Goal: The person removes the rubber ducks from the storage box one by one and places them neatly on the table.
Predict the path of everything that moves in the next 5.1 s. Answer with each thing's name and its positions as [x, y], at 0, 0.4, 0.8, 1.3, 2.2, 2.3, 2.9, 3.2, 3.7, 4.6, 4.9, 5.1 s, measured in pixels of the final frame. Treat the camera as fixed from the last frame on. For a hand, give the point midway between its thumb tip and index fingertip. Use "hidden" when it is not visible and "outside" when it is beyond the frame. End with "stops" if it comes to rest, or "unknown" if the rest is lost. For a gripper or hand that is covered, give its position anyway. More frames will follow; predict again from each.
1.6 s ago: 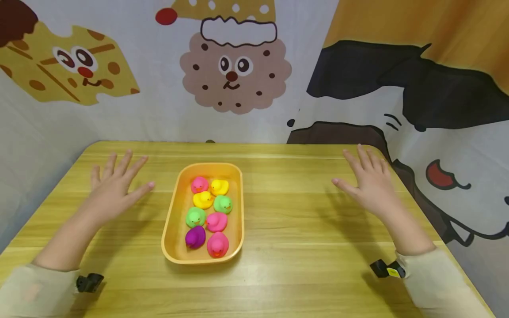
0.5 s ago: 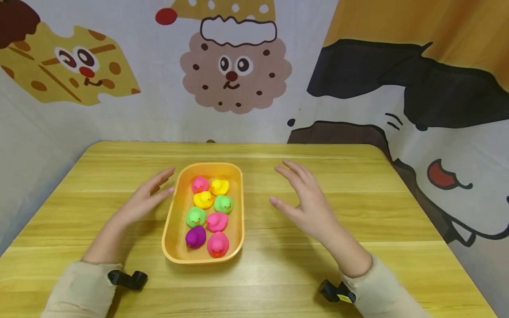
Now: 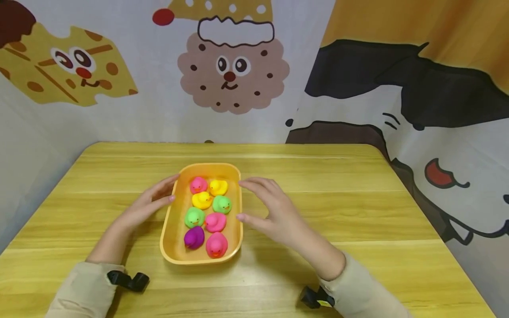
purple rubber duck: [194, 238] [194, 238] [194, 238] [194, 238] [194, 238] [194, 238] [193, 238] [193, 238] [194, 233] [211, 212] [221, 204] [229, 197]
right hand: [239, 200] [212, 217] [198, 226] [192, 236] [190, 241] [190, 242] [189, 244] [188, 242] [191, 237] [210, 216] [221, 207] [231, 200]

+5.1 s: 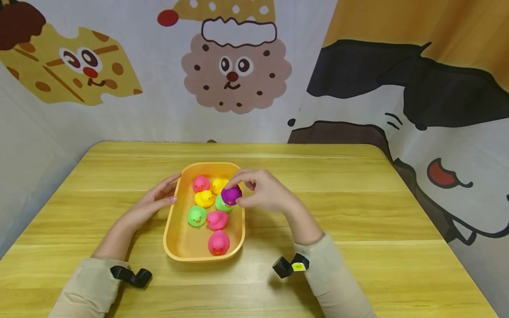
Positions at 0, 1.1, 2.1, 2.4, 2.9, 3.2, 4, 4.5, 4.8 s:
purple rubber duck: [231, 194] [262, 182] [264, 186] stops
right hand: [233, 197] [263, 183] [266, 186] [266, 187] [265, 190] [266, 188] [251, 182] [234, 204] [227, 217]

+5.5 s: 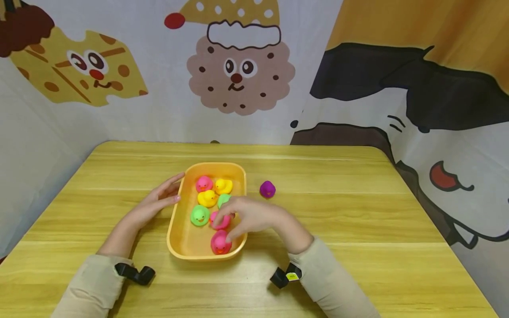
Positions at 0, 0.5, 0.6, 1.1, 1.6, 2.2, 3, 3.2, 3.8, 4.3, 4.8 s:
pink rubber duck: [221, 242] [221, 242] [221, 242] [222, 243] [222, 241] [221, 230] [236, 206] [244, 201] [261, 190] [273, 185] [282, 183]
right hand: [220, 237] [220, 247] [220, 248] [221, 247] [219, 243] [220, 234] [236, 209] [243, 203] [262, 192] [276, 185] [284, 184]

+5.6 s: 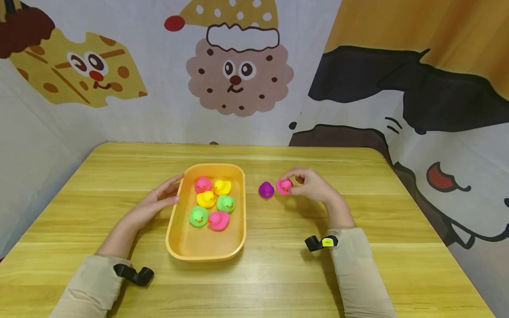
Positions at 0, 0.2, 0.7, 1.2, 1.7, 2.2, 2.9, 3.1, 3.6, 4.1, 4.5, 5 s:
right hand: [286, 187] [285, 189] [283, 191] [286, 192] [285, 185] [275, 177] [241, 193] [233, 200] [219, 213] [214, 222] stops

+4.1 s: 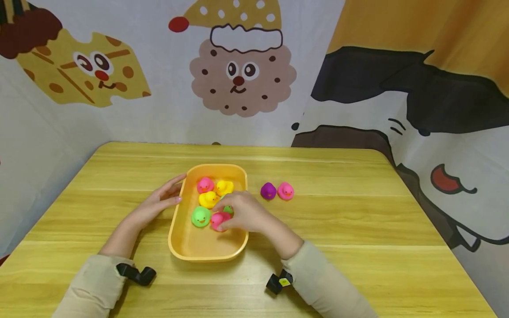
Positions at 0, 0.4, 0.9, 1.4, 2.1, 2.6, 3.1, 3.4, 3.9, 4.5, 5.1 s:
pink rubber duck: [220, 221] [219, 220] [220, 220] [221, 215] [233, 207] [251, 198] [271, 187] [282, 183] [297, 181] [304, 183] [305, 189]
right hand: [216, 222] [214, 221] [213, 221] [213, 216] [229, 210] [250, 200] [271, 190] [280, 186] [297, 182] [304, 185] [303, 190]

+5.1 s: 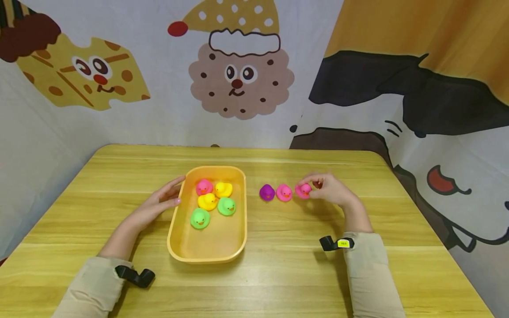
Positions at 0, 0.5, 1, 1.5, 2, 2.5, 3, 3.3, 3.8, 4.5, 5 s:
right hand: [302, 192] [303, 195] [303, 196] [304, 193] [299, 181] [286, 176] [262, 186] [250, 193] [237, 204] [229, 206] [227, 206]

